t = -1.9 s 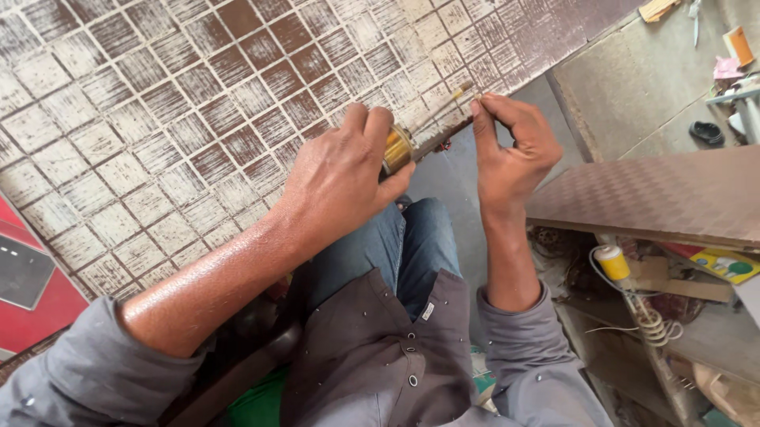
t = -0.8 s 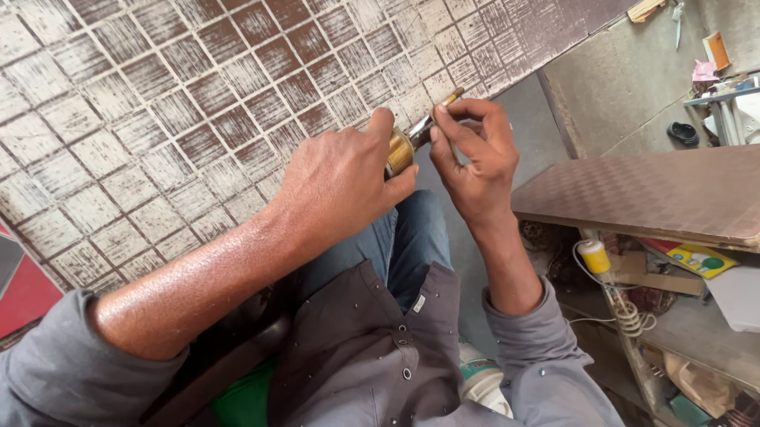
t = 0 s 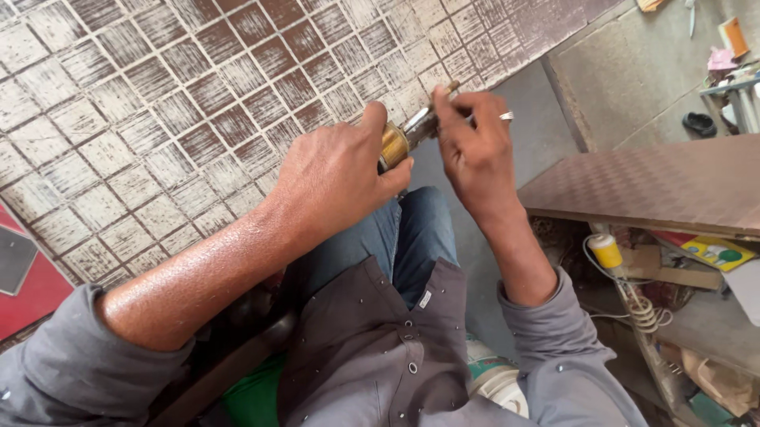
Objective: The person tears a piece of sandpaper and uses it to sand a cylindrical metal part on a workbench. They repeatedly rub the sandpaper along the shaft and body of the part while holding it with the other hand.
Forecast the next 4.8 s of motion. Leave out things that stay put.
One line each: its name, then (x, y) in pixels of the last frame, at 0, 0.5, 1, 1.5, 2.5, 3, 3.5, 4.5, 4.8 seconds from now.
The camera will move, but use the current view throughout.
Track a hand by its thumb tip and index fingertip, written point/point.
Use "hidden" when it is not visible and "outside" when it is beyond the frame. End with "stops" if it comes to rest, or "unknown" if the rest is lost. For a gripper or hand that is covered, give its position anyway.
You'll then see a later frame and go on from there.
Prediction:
yellow cylindrical rotor with metal shaft: (394, 145) (394, 145) (396, 150) (396, 150) (384, 136) (380, 132) (375, 128) (383, 151) (381, 150)
small piece of sandpaper: (439, 95) (442, 94) (443, 95) (441, 94) (442, 95) (445, 88) (445, 86) (449, 89) (426, 107)
left hand: (407, 162)/(367, 140) (406, 163)/(366, 141) (407, 164)/(369, 143) (405, 168)/(370, 149) (399, 156)/(359, 135) (398, 145)/(349, 122) (391, 139)/(346, 127) (399, 167)/(355, 132) (397, 168)/(352, 134)
right hand: (446, 118)/(436, 87) (449, 118)/(432, 91) (448, 114)/(428, 90) (449, 113)/(427, 95) (437, 119)/(435, 92) (439, 108)/(441, 79) (441, 105)/(443, 81) (448, 108)/(446, 83) (430, 125)/(428, 98)

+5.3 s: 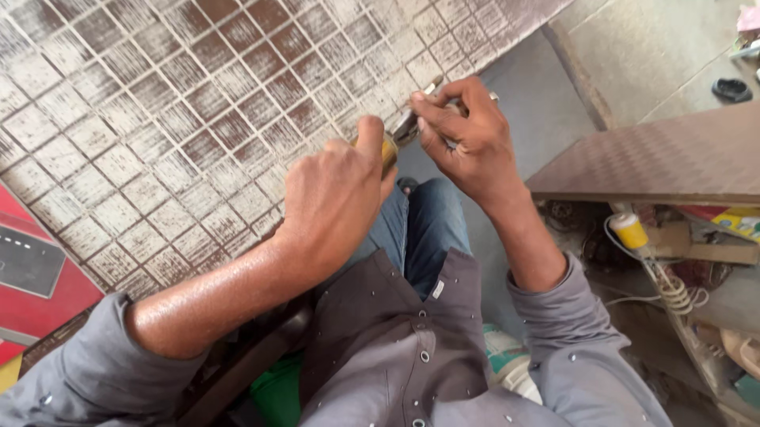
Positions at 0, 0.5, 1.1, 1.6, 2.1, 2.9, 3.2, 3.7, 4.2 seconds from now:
yellow cylindrical rotor with metal shaft: (387, 151) (389, 149) (372, 134) (359, 133) (353, 139) (350, 134) (349, 136) (354, 143) (370, 151)
small piece of sandpaper: (414, 103) (419, 101) (435, 85) (416, 88) (416, 91) (414, 95) (397, 107) (398, 108) (407, 101)
left hand: (393, 172)/(358, 146) (394, 169)/(360, 143) (383, 151)/(342, 129) (387, 160)/(341, 101) (376, 155)/(330, 124) (378, 140)/(333, 127) (375, 151)/(326, 124) (365, 164)/(327, 121) (376, 173)/(344, 140)
right hand: (423, 118)/(416, 93) (429, 114)/(422, 90) (434, 103)/(431, 78) (419, 109)/(420, 83) (415, 116)/(417, 88) (416, 115)/(415, 86) (402, 121)/(401, 96) (405, 125)/(400, 98) (415, 116)/(407, 93)

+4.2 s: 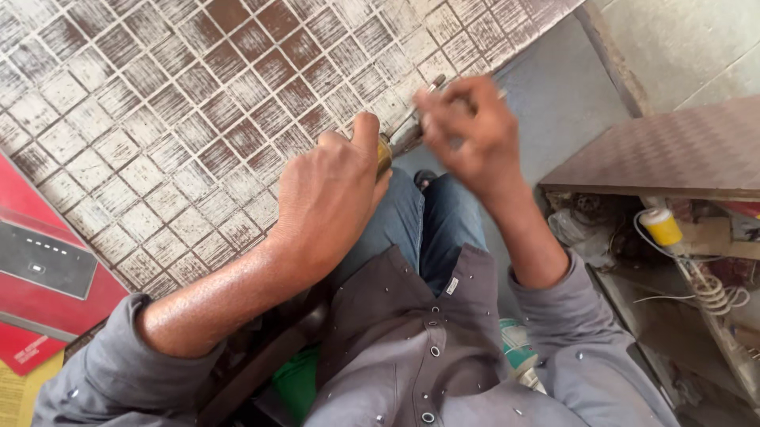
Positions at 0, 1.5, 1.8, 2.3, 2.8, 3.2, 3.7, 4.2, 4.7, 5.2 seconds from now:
yellow cylindrical rotor with metal shaft: (382, 155) (372, 147) (375, 149) (362, 148) (357, 140) (356, 136) (362, 156) (365, 163) stops
small piece of sandpaper: (420, 103) (439, 81) (428, 91) (428, 84) (411, 107) (424, 88) (418, 111) (428, 106) (434, 99) (426, 98)
left hand: (388, 178)/(356, 145) (384, 170)/(347, 126) (381, 170)/(347, 128) (377, 176)/(340, 125) (370, 165)/(353, 114) (374, 152)/(347, 99) (378, 179)/(353, 138) (382, 185)/(366, 164) (383, 185)/(367, 162) (383, 180)/(356, 148)
right hand: (428, 118)/(419, 95) (437, 103)/(432, 75) (432, 115)/(424, 90) (433, 104)/(428, 77) (420, 125)/(414, 96) (423, 111)/(422, 82) (420, 129)/(414, 106) (431, 127)/(426, 101) (433, 121)/(432, 93) (427, 120)/(426, 93)

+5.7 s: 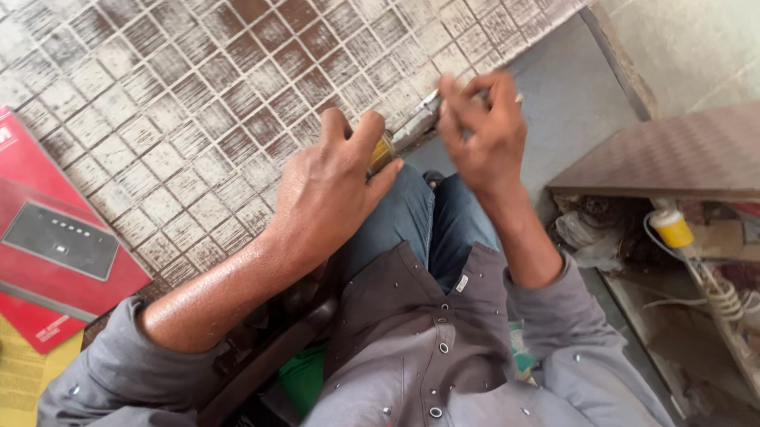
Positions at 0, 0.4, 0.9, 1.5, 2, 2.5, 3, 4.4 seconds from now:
yellow cylindrical rotor with metal shaft: (380, 151) (380, 151) (378, 149) (376, 149) (375, 143) (367, 139) (381, 152) (373, 151)
small piece of sandpaper: (443, 89) (435, 94) (440, 89) (415, 119) (431, 87) (466, 73) (419, 111) (406, 120)
left hand: (398, 166)/(370, 134) (399, 168)/(370, 137) (395, 173)/(376, 149) (395, 174)/(375, 146) (397, 160)/(361, 131) (384, 162)/(346, 129) (388, 172)/(370, 148) (382, 180)/(373, 153)
right hand: (443, 111)/(438, 82) (442, 113)/(433, 89) (446, 112)/(438, 88) (426, 131)/(418, 105) (437, 108)/(433, 79) (465, 94)/(467, 69) (427, 127)/(416, 102) (418, 132)/(406, 106)

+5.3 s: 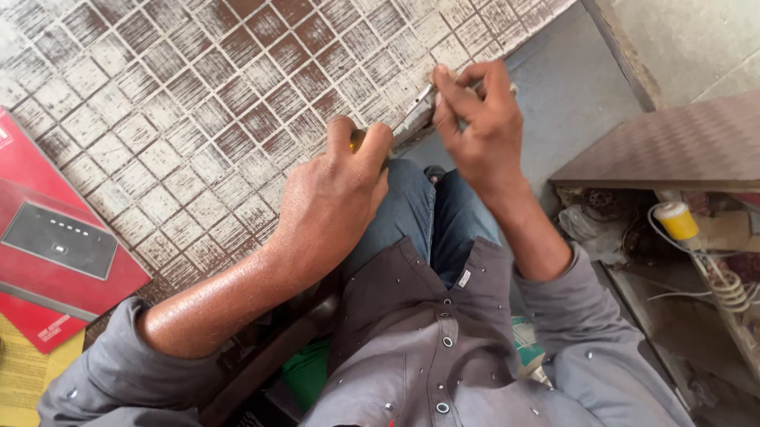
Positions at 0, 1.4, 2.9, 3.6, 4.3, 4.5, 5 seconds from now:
yellow cylindrical rotor with metal shaft: (372, 144) (367, 151) (367, 148) (356, 129) (359, 131) (356, 123) (363, 136)
small piece of sandpaper: (435, 76) (409, 102) (421, 83) (477, 68) (422, 79) (400, 91) (379, 112)
left hand: (381, 174)/(373, 146) (377, 168)/(356, 134) (379, 167)/(358, 134) (369, 144)/(338, 98) (385, 149)/(340, 127) (383, 145)/(338, 121) (382, 160)/(335, 106)
right hand: (432, 106)/(429, 76) (421, 122)/(414, 91) (431, 118)/(429, 72) (482, 93)/(483, 62) (424, 109)/(427, 116) (418, 111)/(407, 77) (399, 125)/(383, 85)

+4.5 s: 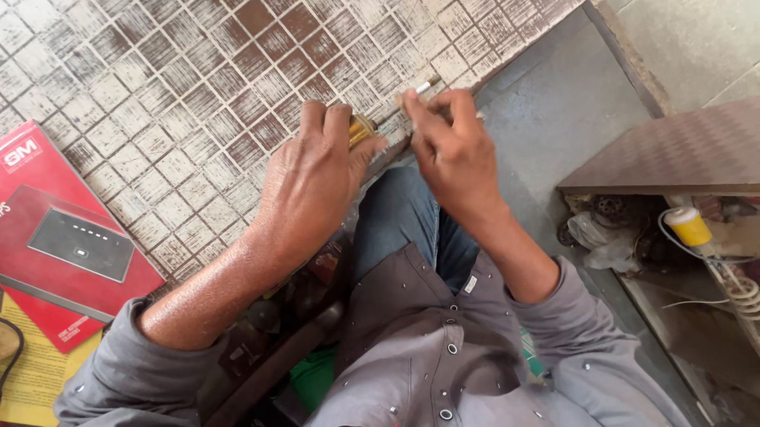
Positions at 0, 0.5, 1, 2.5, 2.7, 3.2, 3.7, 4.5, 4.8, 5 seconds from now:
small piece of sandpaper: (403, 100) (382, 120) (384, 119) (420, 75) (407, 89) (390, 107) (398, 97) (390, 102) (383, 102) (404, 83)
left hand: (386, 151)/(343, 130) (385, 166)/(341, 115) (385, 166)/(341, 118) (383, 151)/(347, 108) (388, 174)/(349, 103) (386, 153)/(349, 124) (385, 160)/(345, 96) (380, 143)/(341, 104) (377, 159)/(345, 123) (374, 153)/(339, 122)
right hand: (420, 118)/(409, 86) (402, 133)/(386, 94) (410, 141)/(386, 101) (424, 115)/(414, 75) (421, 121)/(404, 83) (419, 125)/(398, 84) (418, 115)/(402, 72) (412, 122)/(395, 76) (408, 118)/(388, 79) (418, 117)/(398, 74)

